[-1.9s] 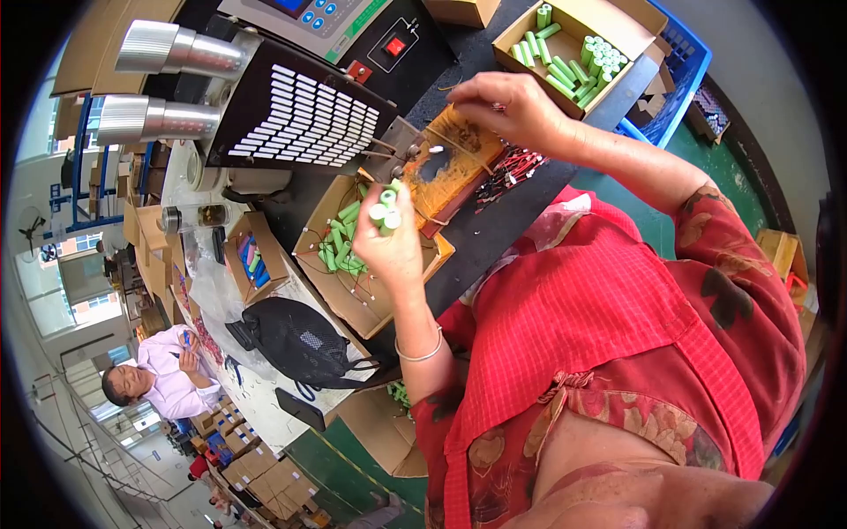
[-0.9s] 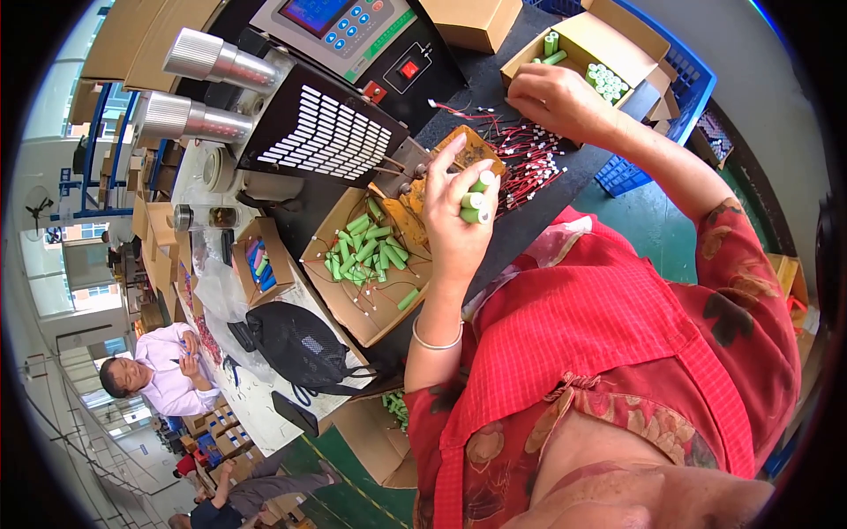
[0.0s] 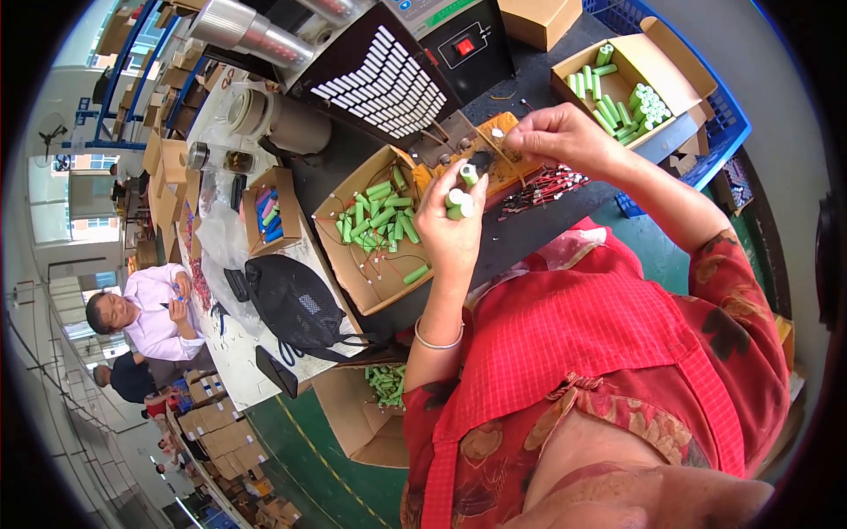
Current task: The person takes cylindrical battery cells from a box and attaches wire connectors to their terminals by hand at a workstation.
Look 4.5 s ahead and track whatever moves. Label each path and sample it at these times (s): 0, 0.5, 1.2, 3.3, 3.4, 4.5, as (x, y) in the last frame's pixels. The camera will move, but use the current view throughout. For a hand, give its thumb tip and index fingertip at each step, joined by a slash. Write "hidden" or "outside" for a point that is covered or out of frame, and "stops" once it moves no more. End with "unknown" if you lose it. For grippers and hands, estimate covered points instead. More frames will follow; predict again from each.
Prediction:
bunch of green battery cells: (462, 193) (454, 180) (443, 184) (455, 174) stops
red and black wire connector: (500, 143) (472, 149) (481, 155) (473, 144) (475, 148) (473, 153)
left hand: (483, 182)/(462, 164) (466, 172)/(447, 156) (468, 182)/(455, 177) (470, 169)/(456, 153) stops
right hand: (511, 137)/(510, 149) (473, 157)/(479, 165) (491, 156)/(497, 172) (472, 152)/(482, 163) (473, 151)/(482, 163) (475, 159)/(483, 169)

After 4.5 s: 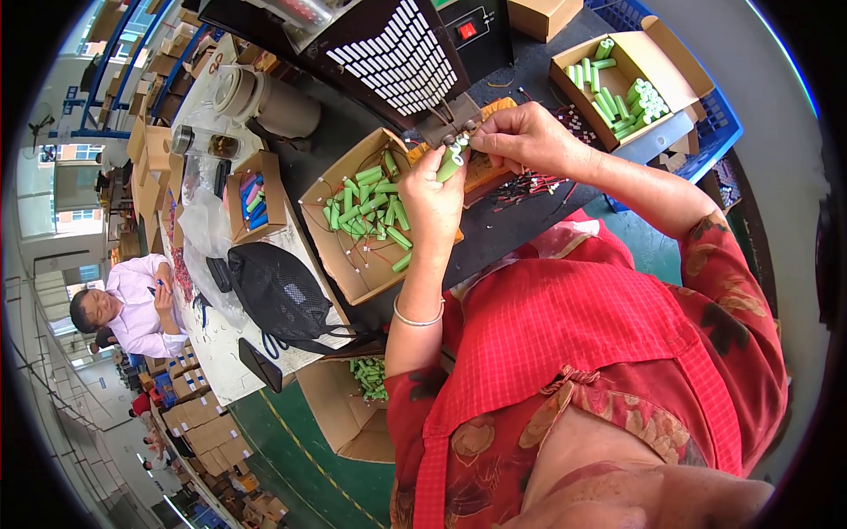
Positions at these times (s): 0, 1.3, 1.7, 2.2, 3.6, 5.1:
bunch of green battery cells: (451, 159) (456, 155) (457, 151) (448, 163) (406, 194) (461, 144)
red and black wire connector: hidden (486, 132) (477, 128) (498, 145) hidden hidden
red and black wire connector: hidden hidden hidden hidden (598, 175) (484, 137)
left hand: (464, 154)/(451, 142) (473, 150)/(461, 140) (470, 148)/(459, 132) (472, 172)/(458, 145) (419, 192)/(409, 173) (471, 152)/(460, 140)
right hand: (474, 141)/(480, 151) (494, 137)/(497, 143) (481, 132)/(490, 144) (508, 147)/(506, 155) (605, 175)/(608, 173) (495, 149)/(495, 149)

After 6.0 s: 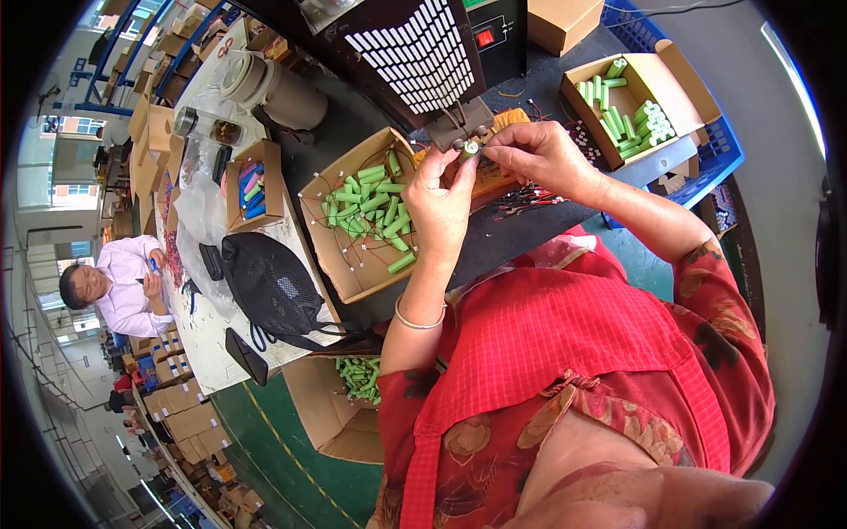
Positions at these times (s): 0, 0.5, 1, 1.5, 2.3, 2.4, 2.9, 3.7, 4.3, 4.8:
bunch of green battery cells: (468, 151) (415, 167) hidden hidden hidden hidden hidden hidden hidden hidden
bunch of green battery cells: (644, 122) (644, 122) (645, 125) (645, 127) (593, 250) (590, 259) (516, 233) (458, 169) (457, 216) (442, 208)
red and black wire connector: hidden hidden hidden hidden hidden hidden (538, 97) (497, 149) (498, 155) (498, 193)
left hand: (472, 160)/(455, 137) (423, 177)/(395, 157) (629, 169)/(620, 148) (645, 158)/(635, 126) (606, 260)/(610, 243) (603, 265)/(609, 248) (533, 233)/(533, 213) (474, 163)/(462, 157) (453, 193)/(460, 181) (446, 202)/(446, 178)
right hand: (491, 152)/(490, 155) (512, 154)/(504, 142) (635, 112)/(623, 103) (626, 98)/(628, 92) (569, 168)/(564, 157) (552, 129)/(539, 123) (546, 105)/(544, 100) (511, 160)/(511, 154) (502, 176)/(501, 172) (532, 195)/(525, 181)

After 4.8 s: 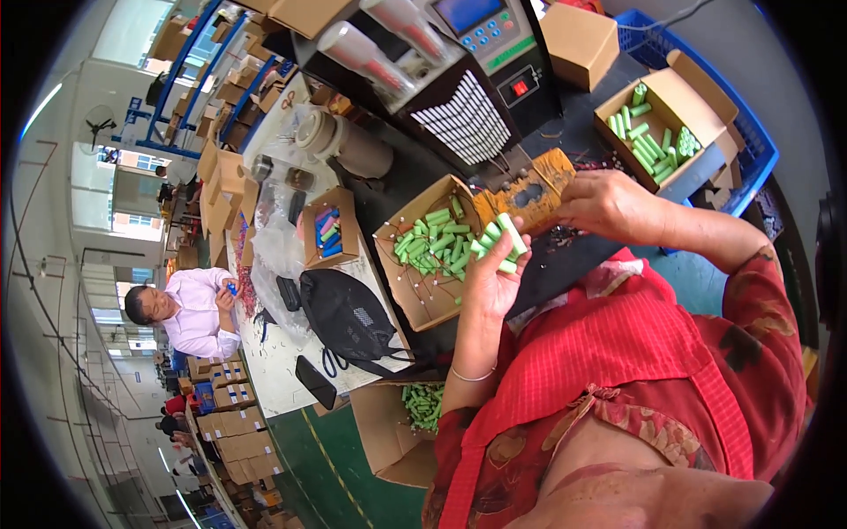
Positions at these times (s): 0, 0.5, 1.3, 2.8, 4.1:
bunch of green battery cells: (499, 243) (508, 215) (404, 259) (513, 204) (505, 205)
red and black wire connector: (545, 227) (534, 192) hidden hidden hidden
red and black wire connector: hidden hidden (587, 154) (563, 169) (540, 189)
left hand: (503, 238)/(501, 218) (519, 209)/(508, 198) (418, 246)/(408, 234) (526, 196)/(517, 193) (519, 204)/(511, 194)
right hand: (574, 227)/(566, 215) (557, 203)/(546, 190) (599, 154)/(592, 151) (552, 175)/(553, 173) (548, 198)/(553, 196)

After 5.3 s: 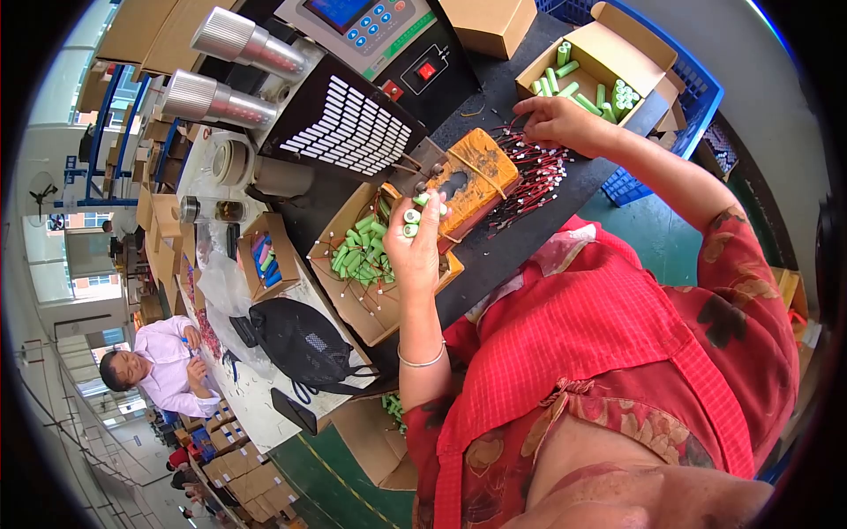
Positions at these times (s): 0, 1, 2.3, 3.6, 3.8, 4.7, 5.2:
bunch of green battery cells: (414, 216) (436, 194) (433, 197) (437, 204) (440, 193) (431, 224) (435, 199)
red and black wire connector: (516, 124) (459, 162) (458, 178) hidden hidden hidden hidden
red and black wire connector: hidden hidden hidden (461, 162) (455, 165) (478, 201) (472, 182)
left hand: (432, 198)/(434, 192) (450, 185)/(440, 181) (447, 194)/(436, 181) (454, 194)/(436, 181) (456, 186)/(442, 174) (451, 224)/(439, 198) (447, 192)/(437, 184)
right hand: (526, 125)/(515, 113) (478, 171)/(468, 168) (489, 187)/(472, 172) (470, 163)/(477, 173) (458, 169)/(470, 180) (490, 196)/(484, 187) (462, 182)/(458, 173)

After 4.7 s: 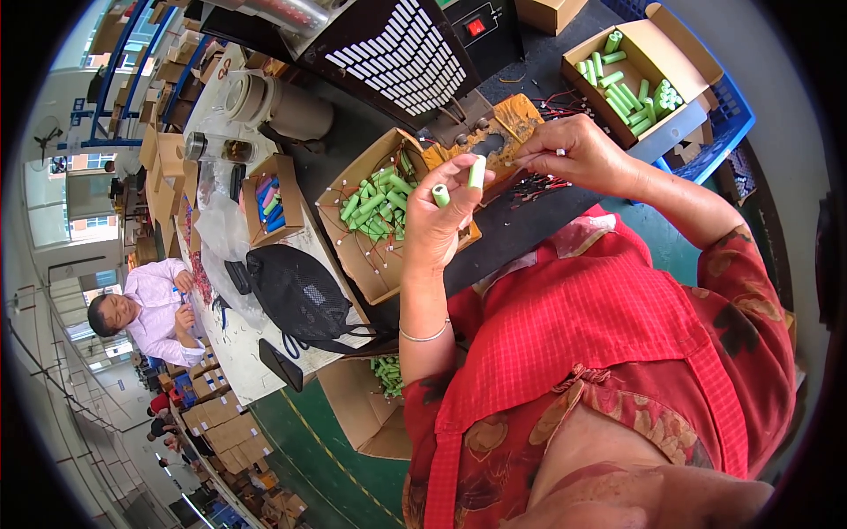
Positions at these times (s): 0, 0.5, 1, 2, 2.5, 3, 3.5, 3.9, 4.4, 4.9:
bunch of green battery cells: (459, 184) (466, 159) (418, 184) (475, 143) (477, 143) (480, 152) (465, 150) (475, 146) (425, 165) hidden
red and black wire connector: (512, 168) (508, 148) (475, 136) hidden hidden hidden hidden hidden hidden hidden
red and black wire connector: hidden hidden hidden (528, 94) (523, 105) (536, 112) (507, 136) (499, 145) (468, 149) hidden
left hand: (482, 187)/(471, 158) (479, 154)/(469, 144) (434, 171)/(423, 155) (481, 151)/(469, 139) (482, 152)/(470, 140) (485, 160)/(475, 143) (475, 159)/(453, 138) (480, 157)/(470, 136) (435, 169)/(415, 151) (638, 148)/(633, 120)
right hand: (526, 165)/(520, 155) (497, 146)/(494, 137) (523, 127)/(516, 113) (511, 115)/(512, 116) (500, 120)/(501, 118) (523, 115)/(522, 123) (517, 141)/(514, 157) (509, 156)/(517, 175) (529, 148)/(520, 134) (647, 114)/(652, 101)

